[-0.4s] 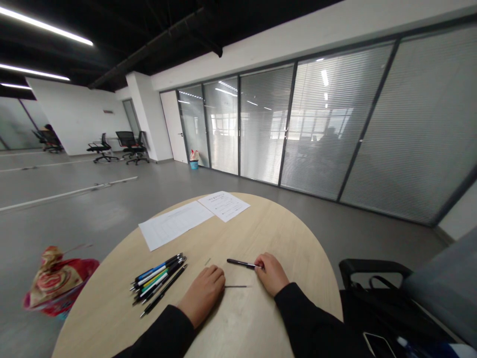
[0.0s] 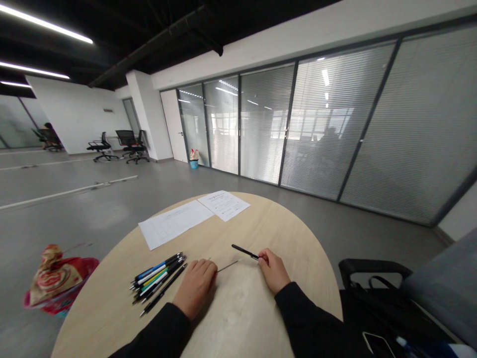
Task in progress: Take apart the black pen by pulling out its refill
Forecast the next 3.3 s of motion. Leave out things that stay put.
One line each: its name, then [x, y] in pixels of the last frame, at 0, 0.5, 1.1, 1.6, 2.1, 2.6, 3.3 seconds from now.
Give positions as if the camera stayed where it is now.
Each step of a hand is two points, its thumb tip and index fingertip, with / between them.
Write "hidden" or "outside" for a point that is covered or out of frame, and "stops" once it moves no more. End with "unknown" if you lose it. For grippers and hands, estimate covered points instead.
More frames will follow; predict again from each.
black pen barrel: [246, 252] [246, 250] [247, 250] [246, 252] [247, 253] [248, 256] [239, 263]
thin pen refill: [227, 266] [216, 256] [217, 256] [216, 256] [216, 258] [221, 261] hidden
left hand: [215, 272]/[216, 278] [206, 264]/[206, 268] [205, 264]/[207, 268] [205, 263]/[206, 268] [197, 267]/[205, 269] [198, 271]/[211, 267] [218, 277]/[223, 270]

